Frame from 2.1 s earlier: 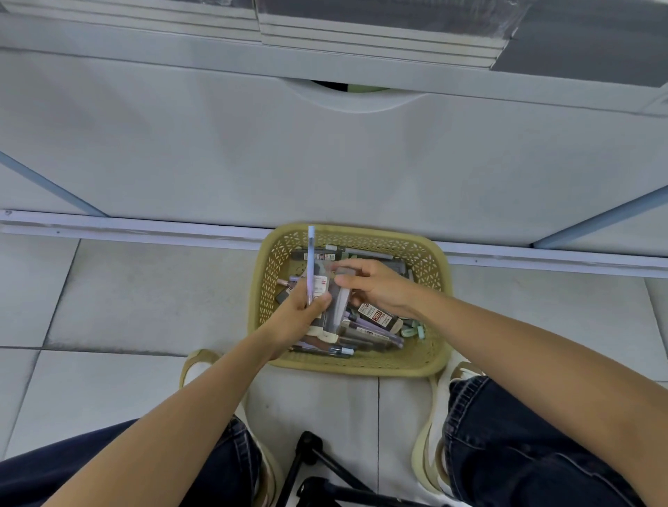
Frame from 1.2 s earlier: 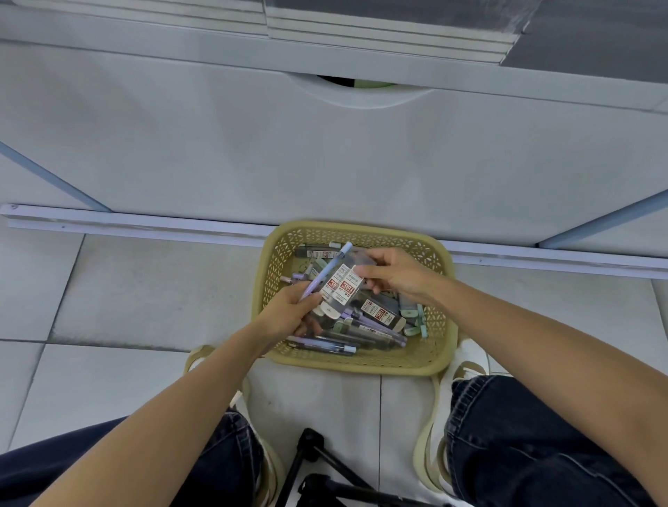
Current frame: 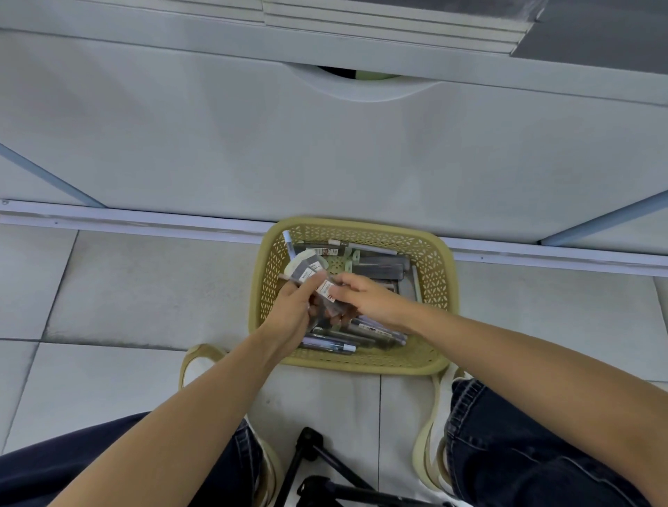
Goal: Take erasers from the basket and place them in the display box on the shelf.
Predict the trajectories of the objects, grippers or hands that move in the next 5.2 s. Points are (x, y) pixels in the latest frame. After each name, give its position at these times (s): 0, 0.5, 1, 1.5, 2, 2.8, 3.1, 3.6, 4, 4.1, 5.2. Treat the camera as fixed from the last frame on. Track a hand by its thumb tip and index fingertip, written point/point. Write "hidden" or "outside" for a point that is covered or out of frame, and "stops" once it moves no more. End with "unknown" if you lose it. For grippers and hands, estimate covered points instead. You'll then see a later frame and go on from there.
blue-lilac mechanical pencil: (293, 256) (289, 261) (299, 239) (311, 123) hidden hidden hidden hidden hidden hidden hidden
bunch of cream-capped lead refill cases: (318, 284) (283, 293) (299, 278) (314, 199) hidden hidden hidden hidden hidden hidden hidden
green-capped lead refill case: hidden hidden (345, 271) (348, 182) hidden hidden hidden hidden hidden hidden hidden
left hand: (322, 275)/(328, 283) (296, 279)/(302, 288) (310, 270)/(322, 276) (337, 182)/(356, 192) unknown
right hand: (330, 289)/(322, 288) (348, 344)/(348, 332) (344, 285)/(352, 280) (345, 187)/(348, 169) unknown

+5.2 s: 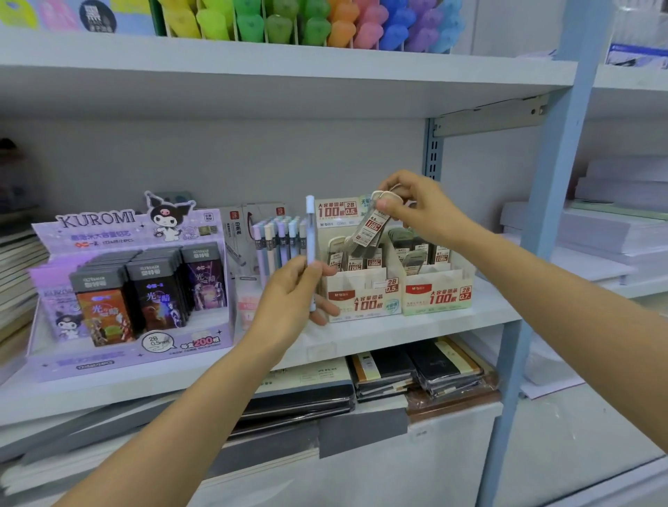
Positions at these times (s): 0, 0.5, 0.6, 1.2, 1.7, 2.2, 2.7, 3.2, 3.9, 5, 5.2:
blue-lilac mechanical pencil: (311, 251) (318, 258) (317, 253) (312, 253) (314, 251) (315, 232) (294, 259) (287, 265) (282, 272) hidden hidden
bunch of cream-capped lead refill cases: (371, 227) (344, 239) (341, 242) (331, 257) (332, 262) (332, 262) (332, 262) (332, 262) hidden hidden hidden
left hand: (315, 262)/(333, 275) (321, 268)/(333, 279) (321, 266)/(332, 277) (315, 263)/(332, 276) (319, 264)/(329, 277) (263, 303)/(274, 278) (265, 319)/(270, 290) (260, 318)/(262, 284) (261, 317)/(264, 285) outside outside
right hand: (376, 201)/(378, 197) (347, 216)/(345, 207) (342, 219)/(340, 209) (326, 239)/(328, 229) (326, 193)/(314, 191) (338, 182)/(337, 188) (295, 217)/(288, 209) (291, 228)/(289, 221) (284, 229)/(274, 225) outside outside

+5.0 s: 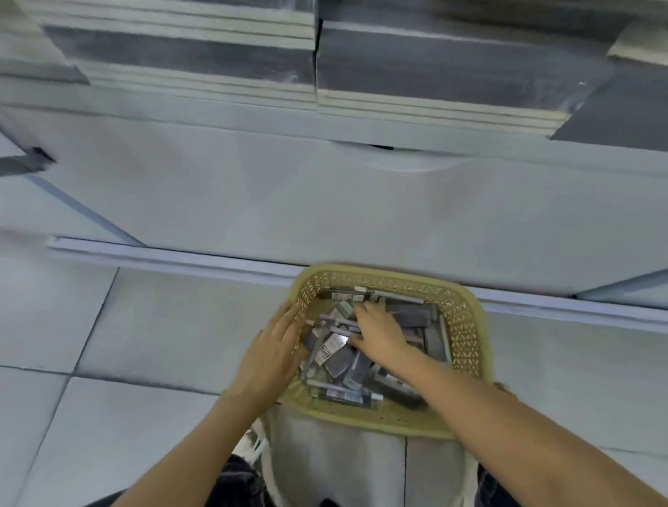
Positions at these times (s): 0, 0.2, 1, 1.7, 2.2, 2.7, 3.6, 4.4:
pink mechanical pencil: hidden hidden (307, 309) (266, 327) (286, 324) (261, 334) (255, 307) (244, 31)
purple-yellow mechanical pencil: hidden hidden (313, 350) (264, 363) (286, 340) (254, 362) (265, 345) (302, 197)
grey mechanical pencil: hidden hidden (370, 335) (282, 322) (282, 327) (283, 332) (279, 284) hidden
grey mechanical pencil: hidden hidden hidden hidden (310, 329) (279, 329) (281, 279) outside
blue-lilac mechanical pencil: (344, 390) (344, 390) (344, 390) (344, 390) (344, 390) (345, 357) (346, 272) (455, 87)
left hand: (304, 345)/(305, 315) (303, 347)/(307, 320) (316, 298)/(328, 319) (284, 325)/(282, 340) (316, 342)/(306, 354) (295, 338)/(287, 356) (299, 290)/(307, 315) unknown
right hand: (347, 337)/(352, 304) (353, 335)/(362, 329) (368, 289)/(359, 301) (320, 330)/(328, 311) (319, 323)/(327, 305) (318, 387)/(322, 385) (375, 253)/(384, 253) (482, 122)/(390, 148)

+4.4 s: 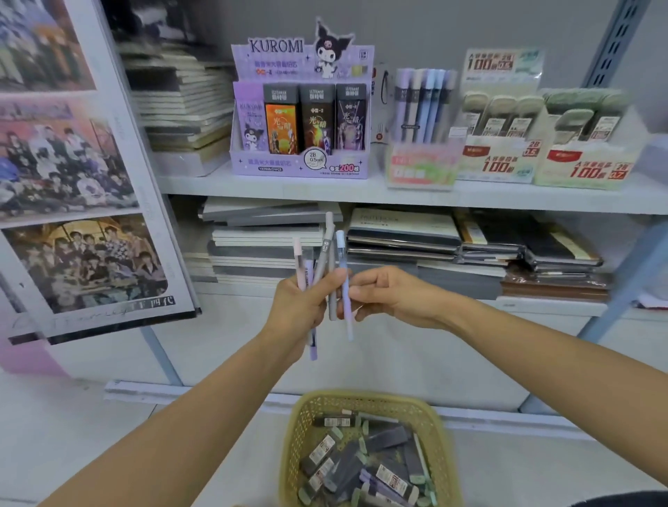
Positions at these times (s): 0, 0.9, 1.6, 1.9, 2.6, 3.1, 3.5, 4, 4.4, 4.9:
pink mechanical pencil: (301, 277) (338, 115) (358, 116) (360, 114) (361, 101) (357, 108) (359, 107) (363, 123) (341, 114) (345, 131)
purple-yellow mechanical pencil: (311, 309) (346, 141) (363, 148) (366, 150) (369, 145) (366, 145) (370, 146) (370, 151) (352, 144) (355, 142)
grey mechanical pencil: (332, 270) (383, 109) (407, 93) (411, 93) (477, 62) (459, 87) (454, 96) (454, 96) hidden hidden
grey mechanical pencil: (322, 263) (369, 104) (386, 97) (388, 95) (394, 89) (405, 97) (409, 96) (438, 57) (425, 81) (415, 87)
blue-lilac mechanical pencil: (344, 284) (466, 63) (446, 95) (439, 106) (445, 88) stops
left hand: (344, 269)/(340, 288) (393, 127)/(377, 131) (408, 110)/(398, 122) (410, 109)/(405, 118) (392, 92)/(403, 105) (410, 109)/(409, 101) (416, 107)/(407, 109) (383, 103)/(391, 111) (359, 98)/(378, 111) (362, 119)/(382, 114)
right hand: (347, 291)/(332, 297) (496, 14)/(488, 19) (451, 68)/(453, 46) (438, 86)/(442, 69) (502, 19)/(495, 21) (456, 68)/(465, 50) (452, 51)/(450, 52) (468, 22)/(456, 21) (438, 60)/(431, 53) (417, 63)/(420, 47)

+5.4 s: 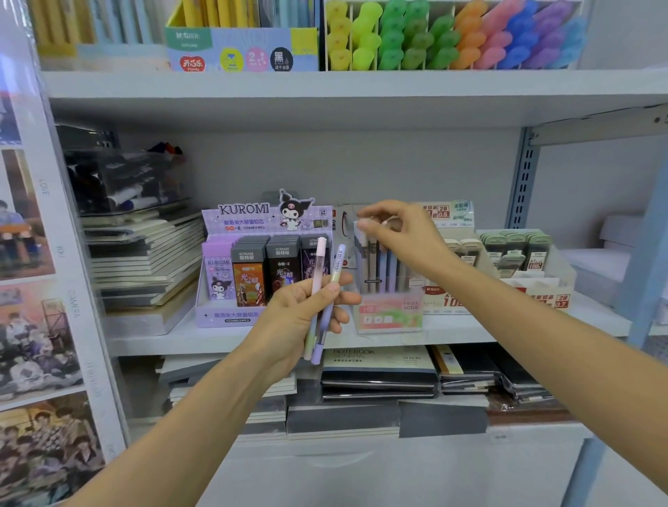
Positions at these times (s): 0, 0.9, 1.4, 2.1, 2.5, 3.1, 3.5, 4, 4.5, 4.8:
pink mechanical pencil: (315, 295) (392, 259) (382, 257) (375, 268) (377, 263) stops
purple-yellow mechanical pencil: (329, 303) (324, 298) (328, 293) (334, 293) (356, 264) (372, 272) (391, 280) (401, 246) (390, 260) (386, 264)
left hand: (336, 285)/(351, 280) (331, 292)/(344, 276) (334, 290)/(333, 282) (337, 293)/(337, 284) (338, 270)/(346, 260) (368, 258)/(367, 255) (392, 264)/(393, 253) (369, 316)/(377, 270) (372, 320)/(378, 269) (372, 321)/(378, 267)
right hand: (357, 222)/(354, 217) (406, 207)/(405, 211) (391, 219)/(389, 219) (376, 236)/(377, 229) (386, 250)/(374, 246) (383, 223)/(365, 218) (383, 233)/(369, 225) (422, 210)/(412, 211) (398, 228)/(390, 228) (390, 239)/(390, 230)

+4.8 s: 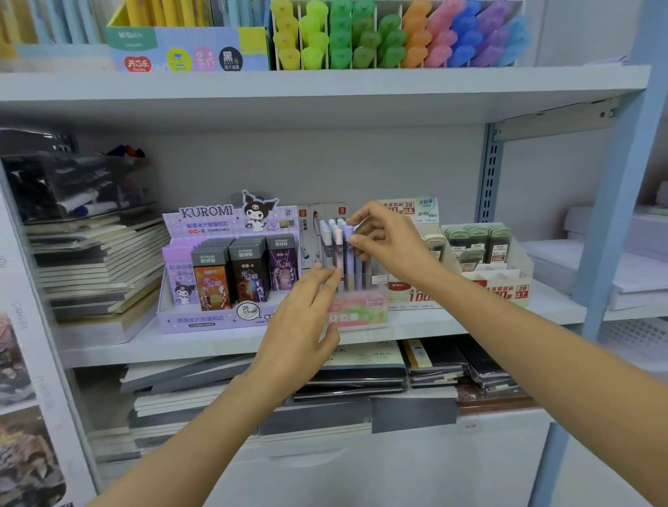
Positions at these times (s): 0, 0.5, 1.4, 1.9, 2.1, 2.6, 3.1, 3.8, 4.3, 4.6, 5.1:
left hand: (335, 319)/(339, 265) (296, 425)/(304, 391) outside outside outside outside outside outside outside outside outside
right hand: (352, 237)/(352, 228) (320, 364)/(318, 371) outside outside outside outside outside outside outside outside outside

